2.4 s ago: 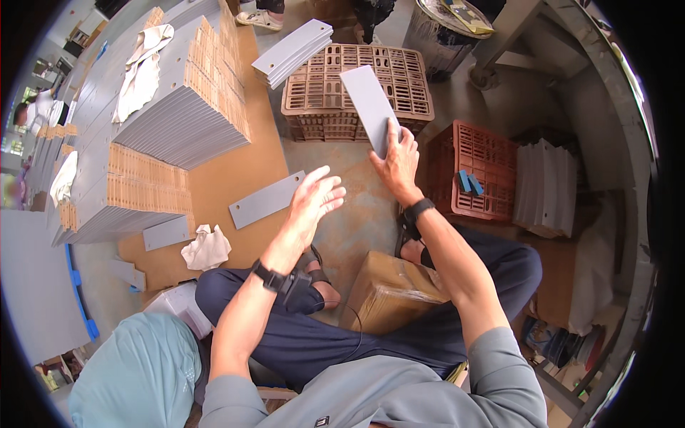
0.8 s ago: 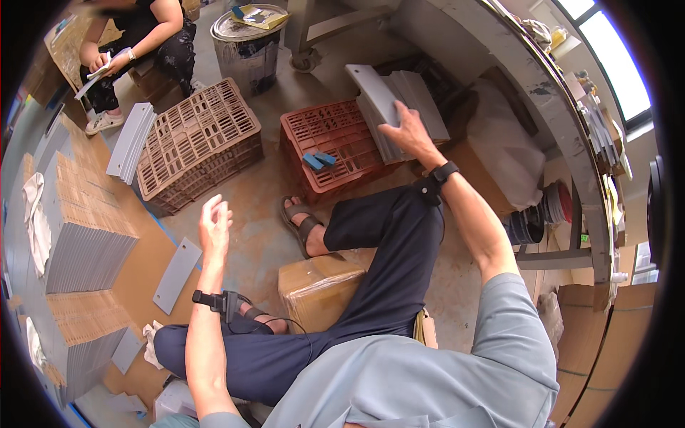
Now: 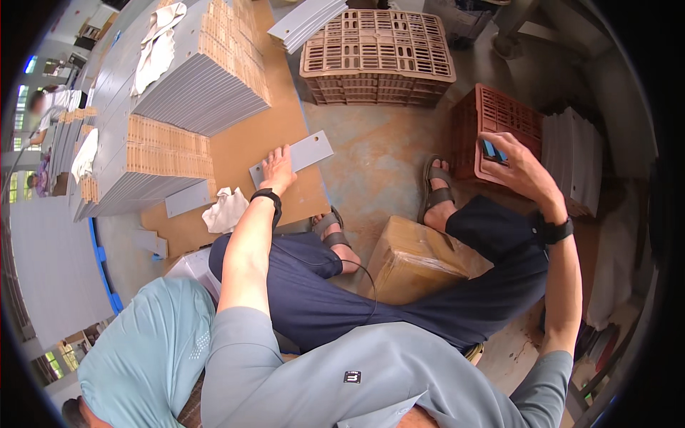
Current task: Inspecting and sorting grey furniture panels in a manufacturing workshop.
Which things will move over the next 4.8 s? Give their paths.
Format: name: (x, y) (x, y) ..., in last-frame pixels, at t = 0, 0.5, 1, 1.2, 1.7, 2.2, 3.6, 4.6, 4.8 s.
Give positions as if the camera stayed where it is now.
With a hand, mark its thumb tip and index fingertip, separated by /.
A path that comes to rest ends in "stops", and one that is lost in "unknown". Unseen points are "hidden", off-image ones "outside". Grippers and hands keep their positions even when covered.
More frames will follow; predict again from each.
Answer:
grey panel with two holes: (292, 158) (370, 117) (410, 74) (406, 68) (401, 100) (508, 112) (589, 165) (597, 171) (597, 171)
left hand: (291, 176)/(285, 148) (375, 135)/(387, 127) (380, 161)/(378, 142) (386, 156)/(381, 139) (392, 105)/(400, 104) (454, 135)/(457, 130) (407, 169)/(406, 163) (411, 183)/(410, 175) (416, 183)/(417, 177)
right hand: (489, 169)/(485, 136) (373, 175)/(395, 131) (410, 117)/(430, 85) (407, 109)/(421, 91) (427, 142)/(426, 123) (499, 174)/(527, 139) (583, 185)/(595, 186) (484, 153)/(496, 147) (488, 150)/(496, 144)

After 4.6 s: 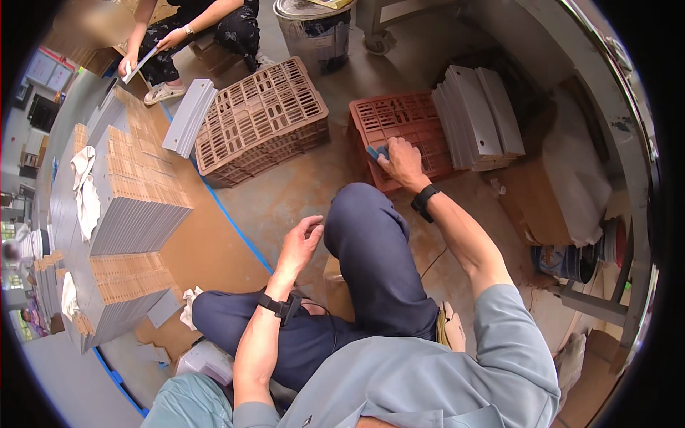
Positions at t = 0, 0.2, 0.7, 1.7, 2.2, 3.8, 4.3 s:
pair of small blue blocks: (379, 153) (380, 152) (374, 141) (305, 94) stops
left hand: (321, 227)/(320, 219) (324, 226)/(325, 218) (326, 228)/(324, 218) (318, 226)/(314, 210) (235, 218)/(225, 212) (171, 306)/(183, 303) (177, 314)/(174, 304)
right hand: (383, 160)/(392, 149) (385, 156)/(390, 146) (374, 149)/(382, 134) (304, 66)/(305, 64) (132, 200)/(132, 192) (176, 284)/(186, 285) (178, 301)/(176, 282)

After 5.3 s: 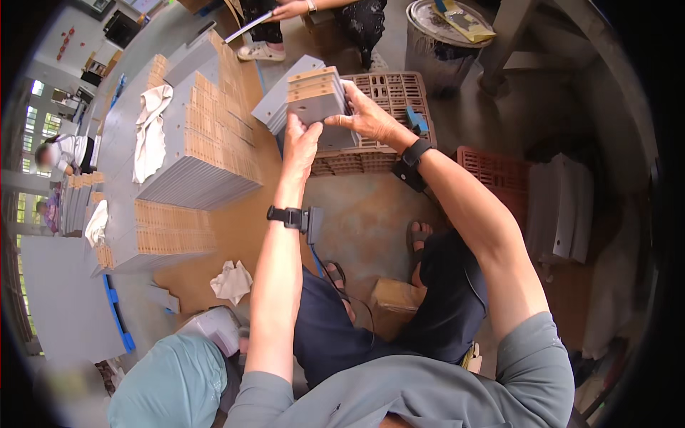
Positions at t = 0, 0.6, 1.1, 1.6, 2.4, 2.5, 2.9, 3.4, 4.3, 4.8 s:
small stack of grey panels: (321, 107) (327, 101) (325, 100) (330, 104) (310, 116) (316, 108) (315, 100) (313, 106) (289, 137) (268, 180)
left hand: (318, 131)/(300, 102) (324, 123)/(310, 94) (324, 126)/(310, 95) (300, 105)/(295, 92) (324, 121)/(302, 106) (327, 116)/(304, 102) (326, 116)/(304, 105) (326, 127)/(305, 116) (273, 136)/(288, 125) (244, 179)/(277, 166)
right hand: (326, 125)/(330, 91) (329, 120)/(333, 89) (331, 123)/(333, 92) (335, 93)/(337, 91) (335, 144)/(333, 103) (333, 136)/(332, 96) (327, 121)/(329, 90) (329, 125)/(326, 95) (326, 179)/(314, 167) (279, 228)/(291, 202)

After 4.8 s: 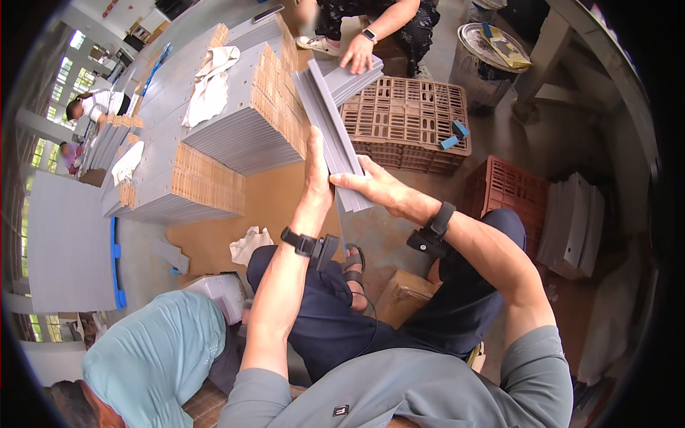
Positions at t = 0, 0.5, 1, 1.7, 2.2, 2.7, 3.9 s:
small stack of grey panels: (334, 137) (337, 156) (329, 151) (343, 138) (372, 134) (377, 135) (334, 151)
grey panel with two holes: hidden (348, 139) (385, 139) (428, 123) (522, 168) (536, 200) (536, 200)
grey panel with two holes: hidden hidden (336, 149) (350, 139) (378, 135) (383, 133) (408, 150)
left hand: (312, 131)/(338, 132) (330, 150)/(350, 150) (315, 142)/(345, 141) (322, 129)/(351, 123) (350, 117)/(383, 115) (361, 124)/(386, 119) (333, 134)/(345, 138)
right hand: (337, 180)/(345, 167) (345, 202)/(367, 170) (392, 167)/(377, 159) (421, 128)/(410, 139) (510, 193)/(534, 185) (479, 172)/(484, 151) (433, 160)/(407, 158)

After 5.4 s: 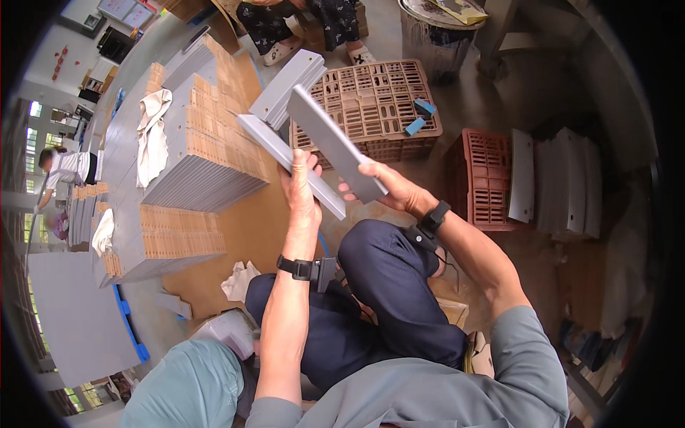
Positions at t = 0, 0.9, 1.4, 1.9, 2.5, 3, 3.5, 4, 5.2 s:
grey panel with two holes: (335, 142) (441, 135) (524, 171) (524, 171) (524, 171) (524, 171) hidden hidden hidden
grey panel with two holes: (291, 166) (305, 151) (321, 147) (346, 137) (400, 133) (527, 174) (529, 167) stops
left hand: (296, 152)/(293, 150) (285, 139)/(307, 136) (281, 144)/(328, 124) (317, 142)/(292, 141) (310, 136)/(291, 133) (336, 133)/(317, 128) (348, 137)/(327, 128) (365, 149)/(357, 135) (181, 181)/(208, 184)
right hand: (363, 167)/(342, 160) (434, 180)/(451, 153) (466, 187)/(484, 160) (364, 165)/(340, 169) (408, 162)/(402, 159) (501, 200)/(529, 195) (485, 168)/(503, 164) (476, 155)/(485, 147) (212, 121)/(232, 130)

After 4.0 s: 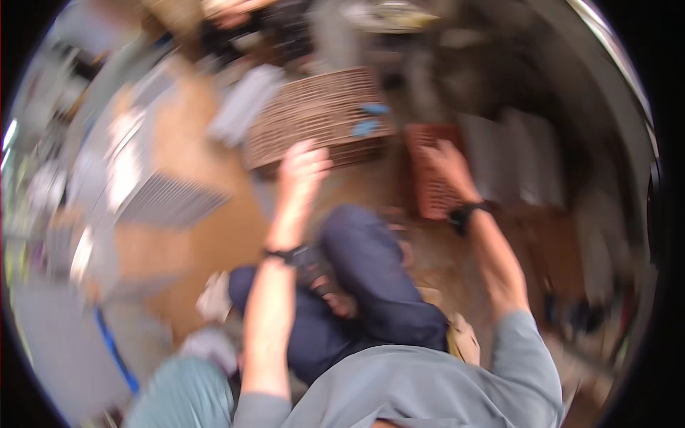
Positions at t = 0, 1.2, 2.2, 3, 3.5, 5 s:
thick stack of grey panels: hidden (162, 186) (164, 190) (247, 122) (287, 100) (295, 107)
left hand: (329, 151)/(322, 139) (161, 191)/(186, 195) (158, 189)/(177, 196) (268, 161)/(239, 131) (296, 126)/(267, 101) (308, 133)/(276, 103)
right hand: (439, 150)/(448, 142) (189, 133)/(207, 141) (192, 146)/(206, 155) (262, 151)/(254, 108) (294, 128)/(288, 89) (298, 133)/(295, 89)

